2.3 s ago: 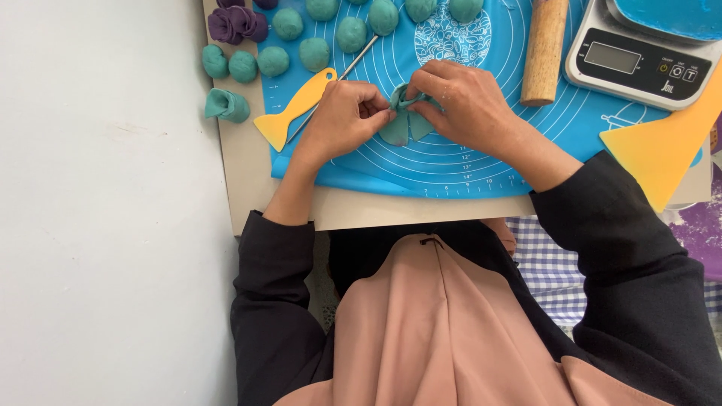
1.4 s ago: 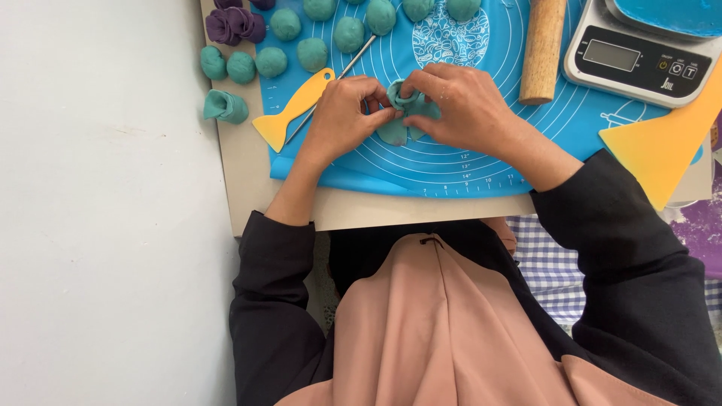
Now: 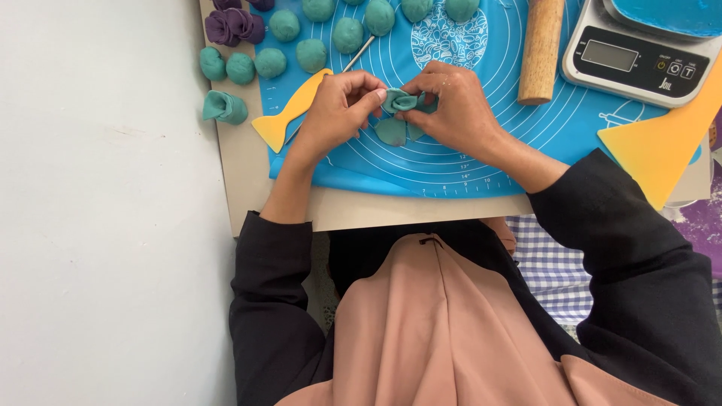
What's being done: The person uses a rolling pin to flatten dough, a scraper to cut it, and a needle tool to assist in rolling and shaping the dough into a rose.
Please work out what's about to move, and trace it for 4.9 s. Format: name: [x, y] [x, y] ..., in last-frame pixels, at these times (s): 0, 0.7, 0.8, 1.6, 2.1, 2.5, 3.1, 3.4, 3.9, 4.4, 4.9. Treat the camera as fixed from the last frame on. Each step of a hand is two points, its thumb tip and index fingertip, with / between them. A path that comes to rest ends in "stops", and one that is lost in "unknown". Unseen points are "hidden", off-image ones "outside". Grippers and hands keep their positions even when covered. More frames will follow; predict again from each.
metal needle tool: [334, 83] [334, 83] [334, 83] [334, 83] [334, 83] [330, 88] [332, 89] [332, 88] [369, 128] [365, 117] [365, 120]
left hand: [384, 92]/[389, 99] [394, 80]/[385, 100] [402, 88]/[395, 97] [393, 82]/[390, 95] [399, 81]/[397, 93] [349, 82]/[352, 85] [334, 91]/[329, 91] [338, 91]/[329, 91] [370, 132]/[375, 130] [372, 118]/[377, 117] [364, 118]/[375, 120]
right hand: [397, 112]/[401, 96] [397, 115]/[401, 97] [398, 116]/[404, 97] [397, 116]/[404, 98] [397, 116]/[404, 96] [400, 115]/[402, 88] [387, 109]/[395, 79] [423, 61]/[406, 63] [460, 34]/[434, 49] [411, 115]/[410, 120] [411, 132]/[402, 133]

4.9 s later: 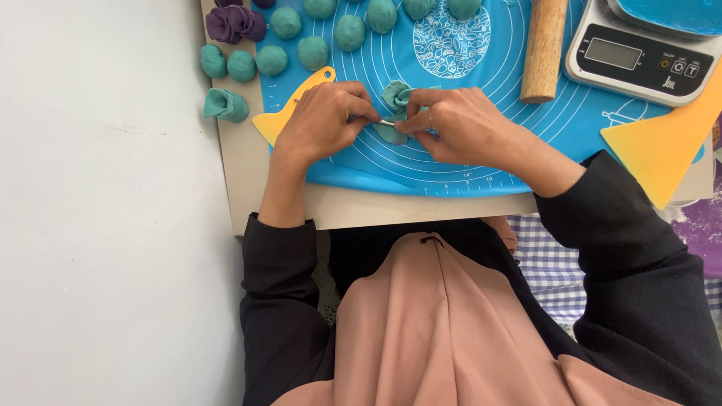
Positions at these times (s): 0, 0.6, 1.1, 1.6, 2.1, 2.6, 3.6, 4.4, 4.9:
metal needle tool: [368, 117] [360, 125] [359, 126] [356, 128] [353, 134] [351, 139] [346, 143] [361, 112] [359, 115]
left hand: [366, 115]/[377, 118] [368, 121]/[379, 122] [361, 125]/[374, 131] [371, 126]/[378, 126] [368, 136]/[376, 138] [353, 137]/[363, 137] [351, 144]/[361, 141] [380, 113]/[369, 116] [376, 120]/[377, 116]
right hand: [414, 130]/[404, 130] [412, 132]/[402, 138] [416, 135]/[401, 136] [416, 155]/[399, 153] [416, 166]/[396, 156] [415, 171]/[395, 162] [412, 182]/[393, 167] [407, 157]/[392, 138] [395, 175]/[383, 137]

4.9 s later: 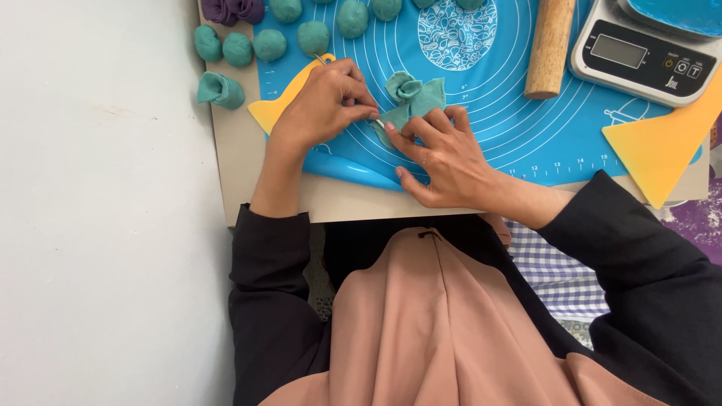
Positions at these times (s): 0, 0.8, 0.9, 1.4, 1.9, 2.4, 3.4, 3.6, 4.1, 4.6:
metal needle tool: [362, 106] [360, 109] [360, 109] [348, 115] [344, 124] [326, 108] [301, 120] stops
left hand: [378, 112]/[379, 108] [375, 116]/[368, 117] [373, 116]/[368, 114] [366, 124]/[358, 123] [354, 139]/[361, 132] [320, 112]/[342, 111] [384, 101]/[390, 101] [388, 92]/[396, 90] [392, 107]/[409, 79] [395, 96]/[399, 88]
right hand: [397, 169]/[385, 129] [386, 169]/[376, 132] [385, 167]/[378, 127] [374, 181]/[368, 131] [398, 148]/[384, 124] [390, 144]/[397, 141] [403, 114]/[417, 113] [413, 105]/[423, 99] [405, 103]/[413, 96] [415, 107]/[418, 97]

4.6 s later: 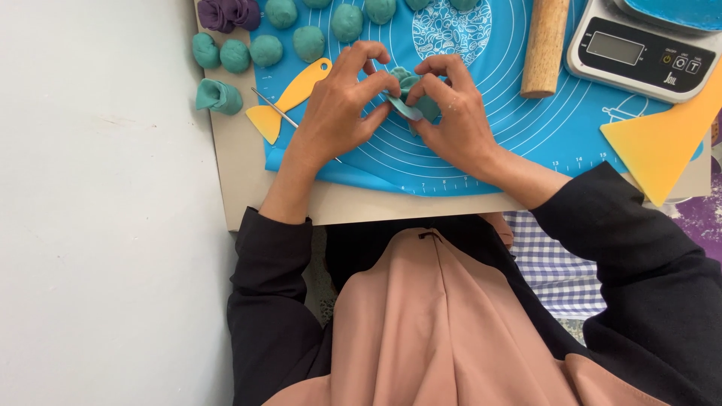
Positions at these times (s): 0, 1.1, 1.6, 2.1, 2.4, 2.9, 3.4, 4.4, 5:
left hand: [388, 100]/[391, 91] [396, 103]/[410, 67] [397, 107]/[412, 63] [393, 107]/[407, 67] [393, 108]/[401, 68] [391, 108]/[402, 67] [382, 96]/[390, 79] [382, 100]/[395, 80] [388, 93]/[395, 88]
right hand: [409, 109]/[412, 100] [425, 89]/[425, 72] [421, 85]/[435, 52] [425, 90]/[415, 63] [414, 85]/[413, 88] [416, 86]/[417, 91] [406, 100]/[406, 90] [390, 100]/[406, 89] [393, 99]/[405, 93]

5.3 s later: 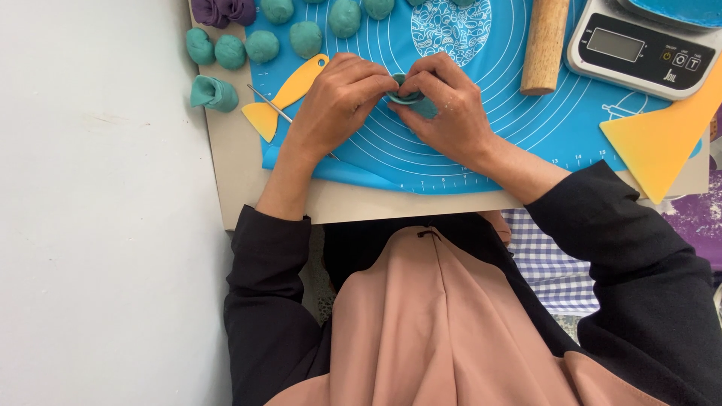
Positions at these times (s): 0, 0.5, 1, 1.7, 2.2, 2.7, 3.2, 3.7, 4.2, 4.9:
left hand: [389, 87]/[394, 85] [388, 89]/[395, 89] [374, 90]/[392, 75] [376, 92]/[387, 93] [392, 91]/[386, 97] [392, 99]/[383, 107] [395, 94]/[386, 103] [393, 92]/[386, 103] [392, 87]/[385, 100] [307, 112]/[330, 103]
right hand: [390, 98]/[403, 92] [391, 97]/[406, 90] [393, 112]/[400, 89] [396, 107]/[397, 96] [394, 108]/[395, 98] [400, 105]/[403, 96] [423, 83]/[417, 89] [413, 96]/[414, 92] [415, 102]/[409, 90] [414, 88]/[410, 91]

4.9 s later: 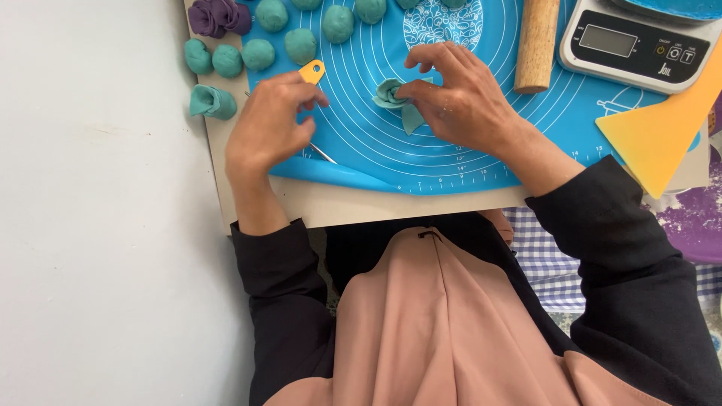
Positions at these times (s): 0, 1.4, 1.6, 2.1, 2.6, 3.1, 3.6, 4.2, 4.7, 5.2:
metal needle tool: [291, 127] [265, 127] [271, 171] [384, 191] [386, 174] [387, 173] [389, 172] [386, 172] [245, 66] [412, 107]
left hand: [304, 116]/[326, 107] [255, 166]/[252, 162] [342, 148]/[341, 143] [396, 134]/[387, 146] [398, 126]/[388, 140] [400, 123]/[390, 138] [400, 120]/[388, 137] [398, 127]/[386, 140] [300, 67]/[310, 86] [389, 153]/[402, 129]
right hand: [407, 89]/[403, 92] [411, 86]/[414, 89] [406, 91]/[410, 91] [410, 86]/[408, 91] [410, 86]/[406, 92] [410, 88]/[406, 93] [411, 87]/[405, 92] [411, 87]/[405, 91] [429, 73]/[422, 58] [462, 37]/[450, 30]

